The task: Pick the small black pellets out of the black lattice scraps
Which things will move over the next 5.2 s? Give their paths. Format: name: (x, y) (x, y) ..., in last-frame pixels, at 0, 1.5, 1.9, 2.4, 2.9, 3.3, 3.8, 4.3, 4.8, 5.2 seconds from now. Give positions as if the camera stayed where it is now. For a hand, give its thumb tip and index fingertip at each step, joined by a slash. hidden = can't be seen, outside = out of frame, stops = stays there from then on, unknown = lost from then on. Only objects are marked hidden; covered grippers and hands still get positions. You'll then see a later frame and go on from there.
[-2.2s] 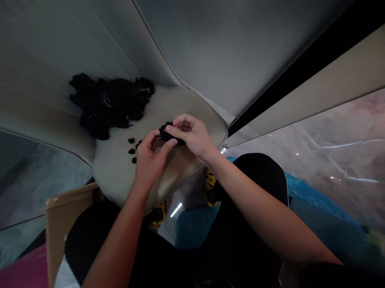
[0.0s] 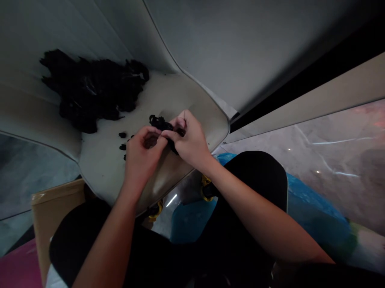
black lattice scrap: (166, 129) (181, 120) (166, 121) (143, 134) (148, 131) (149, 128) (164, 130) (196, 97) (173, 117) (159, 131)
left hand: (166, 137)/(163, 137) (120, 143)/(122, 140) (127, 135)/(136, 130) (151, 125)/(141, 142) (163, 136)/(145, 149) (164, 130)/(159, 132) (157, 130)/(160, 139) (133, 136)/(124, 128) (132, 137)/(129, 135) (168, 134)/(165, 140)
right hand: (161, 131)/(182, 128) (173, 105)/(194, 108) (154, 116)/(179, 113) (138, 136)/(158, 114) (144, 138)/(162, 110) (142, 131)/(173, 118) (157, 117)/(184, 115) (198, 83)/(224, 86) (168, 114)/(184, 100) (151, 129)/(167, 111)

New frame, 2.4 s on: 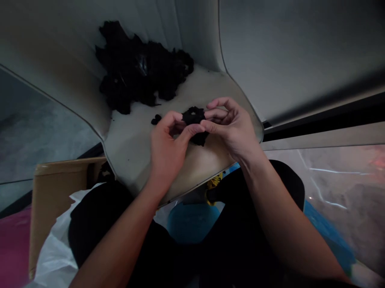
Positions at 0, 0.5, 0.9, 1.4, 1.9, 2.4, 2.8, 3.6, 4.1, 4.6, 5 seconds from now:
black lattice scrap: (195, 123) (194, 122) (195, 119) (212, 124) (256, 97) (221, 114) (207, 124) (207, 125) (210, 125) (223, 134) (210, 126)
left hand: (209, 116)/(189, 131) (206, 130)/(187, 139) (212, 124)/(202, 125) (204, 123)/(205, 133) (173, 124)/(168, 114) (170, 125)/(167, 122) (213, 129)/(208, 134) (218, 129)/(198, 138) (216, 132)/(214, 136) (228, 134)/(219, 153) (185, 131)/(200, 125)
right hand: (195, 124)/(211, 106) (195, 128)/(211, 104) (192, 120)/(217, 114) (213, 109)/(236, 114) (275, 83)/(289, 92) (220, 108)/(235, 99) (208, 120)/(221, 105) (206, 129)/(241, 111) (202, 132)/(241, 119) (222, 132)/(255, 122) (219, 120)/(252, 119)

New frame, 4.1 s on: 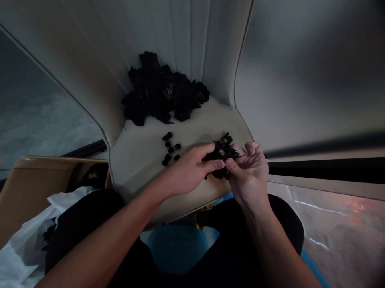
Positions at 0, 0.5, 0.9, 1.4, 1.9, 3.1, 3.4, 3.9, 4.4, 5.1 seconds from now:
black lattice scrap: (221, 154) (235, 168) (219, 154) (231, 149) (217, 147) (225, 153) (228, 152) (223, 151) (219, 150) (225, 159)
left hand: (226, 162)/(223, 165) (241, 170)/(230, 185) (194, 154)/(209, 151) (178, 151)/(184, 149) (217, 148)/(209, 152) (222, 153)/(229, 156) (200, 135)/(202, 137) (206, 155)/(202, 148) (224, 159)/(210, 159) (230, 158)/(226, 155)
right hand: (216, 161)/(249, 155) (237, 168)/(262, 160) (230, 152)/(258, 157) (238, 145)/(253, 144) (219, 153)/(235, 136) (229, 157)/(250, 151) (238, 158)/(258, 153) (230, 148)/(243, 145) (213, 153)/(235, 146) (235, 157)/(246, 154)

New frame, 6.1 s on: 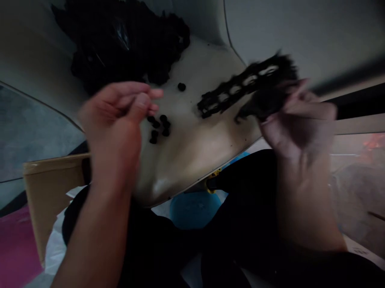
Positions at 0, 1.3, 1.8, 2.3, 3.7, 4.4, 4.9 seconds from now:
black lattice scrap: (256, 86) (215, 106) (216, 106) (217, 106) (229, 105) stops
bunch of small black pellets: (158, 126) (158, 126) (158, 126) (158, 126) (158, 126) (158, 129) (153, 134)
small black pellet: (182, 86) (182, 86) (182, 86) (182, 86) (182, 86) (175, 93) hidden
left hand: (165, 94)/(163, 93) (231, 120)/(207, 125) (226, 114)/(216, 113) (191, 110)/(208, 108) (158, 130)/(157, 119) (149, 130)/(158, 115) (149, 137)/(154, 125)
right hand: (281, 87)/(296, 97) (205, 116)/(233, 90) (215, 110)/(239, 93) (216, 106)/(243, 95) (192, 122)/(195, 115) (175, 98)/(171, 95) (156, 127)/(153, 127)

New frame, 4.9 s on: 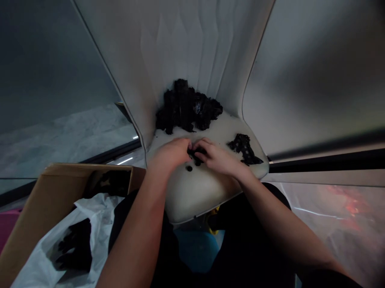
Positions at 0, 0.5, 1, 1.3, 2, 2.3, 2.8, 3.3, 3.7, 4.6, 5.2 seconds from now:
black lattice scrap: hidden hidden hidden hidden hidden hidden (186, 122) (190, 95) (185, 92) (226, 140) (246, 158)
bunch of small black pellets: (194, 157) (192, 162) (184, 166) (180, 162) (178, 168) (177, 170) (180, 169) (188, 171) stops
left hand: (187, 159)/(190, 151) (188, 157)/(189, 158) (175, 160)/(179, 163) unknown
right hand: (196, 153)/(193, 153) (185, 172)/(188, 153) (176, 171)/(181, 161) (178, 169)/(176, 160) (172, 176)/(171, 165) (170, 180)/(172, 159) (171, 179)/(177, 157) (178, 167)/(181, 150) (214, 109)/(182, 124) (235, 95)/(210, 118) (255, 165)/(241, 168)

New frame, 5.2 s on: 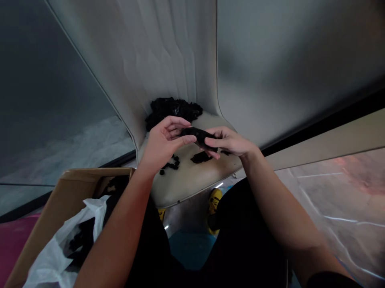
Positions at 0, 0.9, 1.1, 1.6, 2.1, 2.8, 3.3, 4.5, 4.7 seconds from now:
black lattice scrap: (200, 140) (206, 147) (205, 148) (206, 146) (213, 134) (211, 137) (212, 144) (217, 138) (212, 139)
left hand: (197, 139)/(188, 126) (210, 144)/(202, 141) (214, 146)/(201, 139) (221, 150)/(206, 141) (209, 143)/(203, 119) (214, 137)/(218, 153) (224, 145)/(214, 149) (209, 146)/(213, 139) (210, 142)/(211, 148)
right hand: (202, 142)/(202, 150) (199, 139)/(206, 136) (196, 140)/(204, 140) (201, 138)/(209, 138) (219, 114)/(222, 117) (216, 136)/(221, 136) (214, 157)/(218, 148) (220, 139)/(222, 141) (217, 140)/(217, 143)

